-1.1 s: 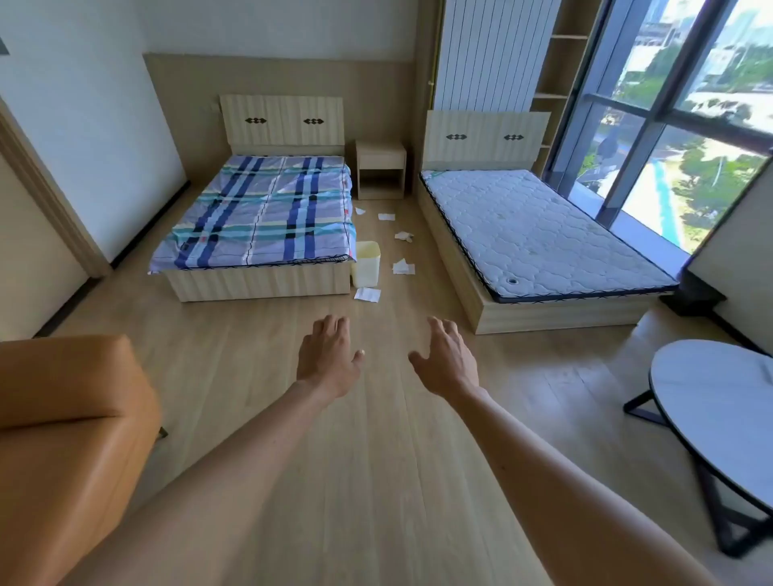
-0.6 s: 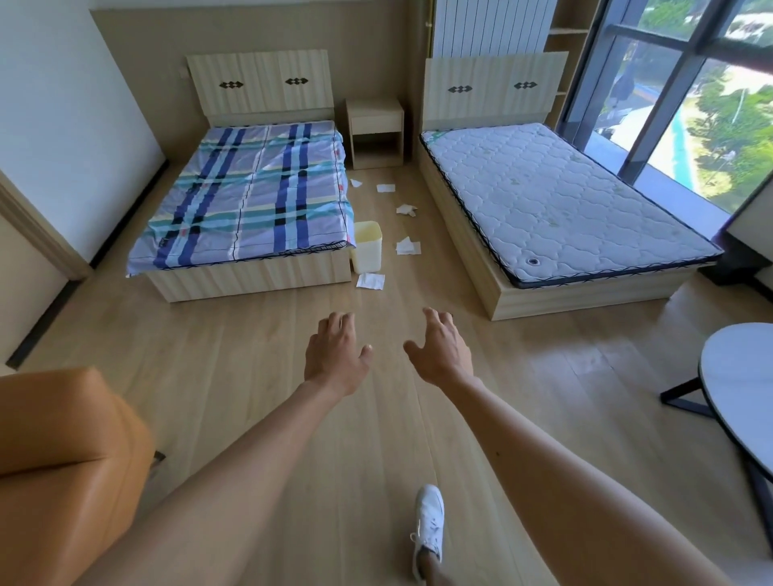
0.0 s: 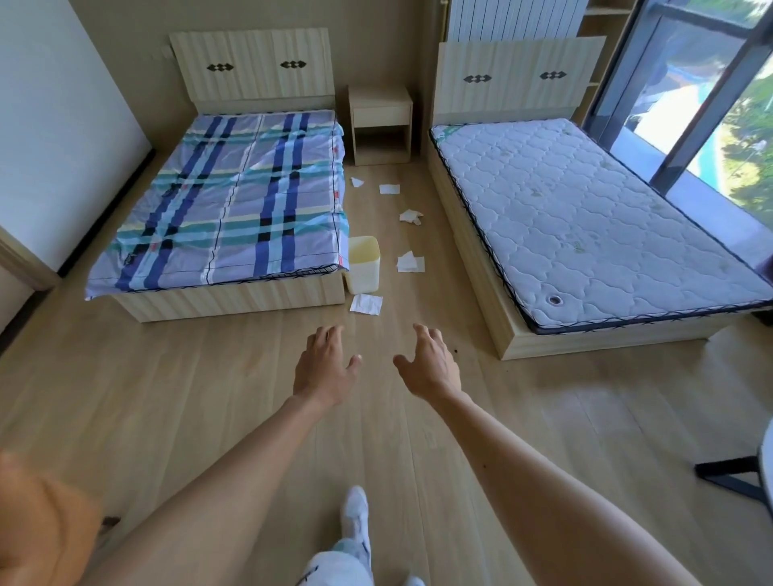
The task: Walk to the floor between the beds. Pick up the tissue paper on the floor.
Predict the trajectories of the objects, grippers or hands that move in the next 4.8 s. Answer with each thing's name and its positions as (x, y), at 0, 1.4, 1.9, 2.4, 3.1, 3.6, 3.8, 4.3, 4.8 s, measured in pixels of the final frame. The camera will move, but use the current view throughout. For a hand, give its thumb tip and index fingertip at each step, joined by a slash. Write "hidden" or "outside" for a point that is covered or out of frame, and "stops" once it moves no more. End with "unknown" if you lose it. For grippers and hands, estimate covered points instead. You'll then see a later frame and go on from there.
creased white tissue: (366, 304) (366, 304) (366, 304) (366, 304) (366, 304) (393, 272) (400, 258) (396, 267) (401, 258)
left hand: (356, 354)/(339, 331) (393, 202)/(384, 201) (396, 228)/(391, 232) (390, 277)/(386, 282) (386, 307)/(378, 307) (400, 273)/(399, 274) (398, 256)/(402, 258) (396, 266)/(394, 267) (402, 256)/(400, 256)
right hand: (397, 354)/(416, 324) (410, 198)/(415, 194) (406, 214)/(410, 213) (404, 256)/(406, 254) (412, 268)/(412, 268) (409, 256)/(414, 259) (406, 257)/(411, 255) (401, 263)/(400, 263) (412, 259)/(412, 258)

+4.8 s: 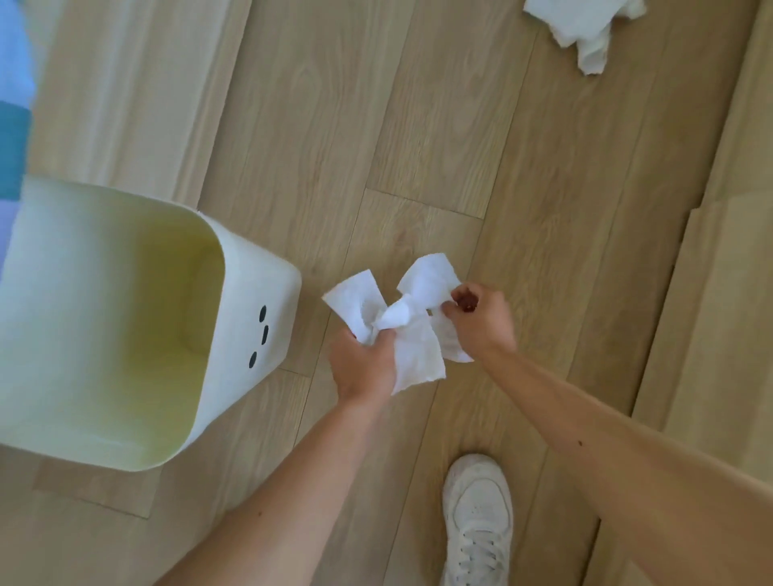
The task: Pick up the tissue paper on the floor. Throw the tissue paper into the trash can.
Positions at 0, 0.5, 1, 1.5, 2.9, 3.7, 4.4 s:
creased white tissue: (386, 332) outside outside outside outside hidden outside
crumpled white tissue: (583, 21) (583, 21) (583, 21) (566, 16) outside hidden hidden
left hand: (396, 319)/(382, 326) outside outside outside outside unknown
right hand: (448, 305)/(450, 306) outside outside (596, 6)/(584, 1) outside unknown

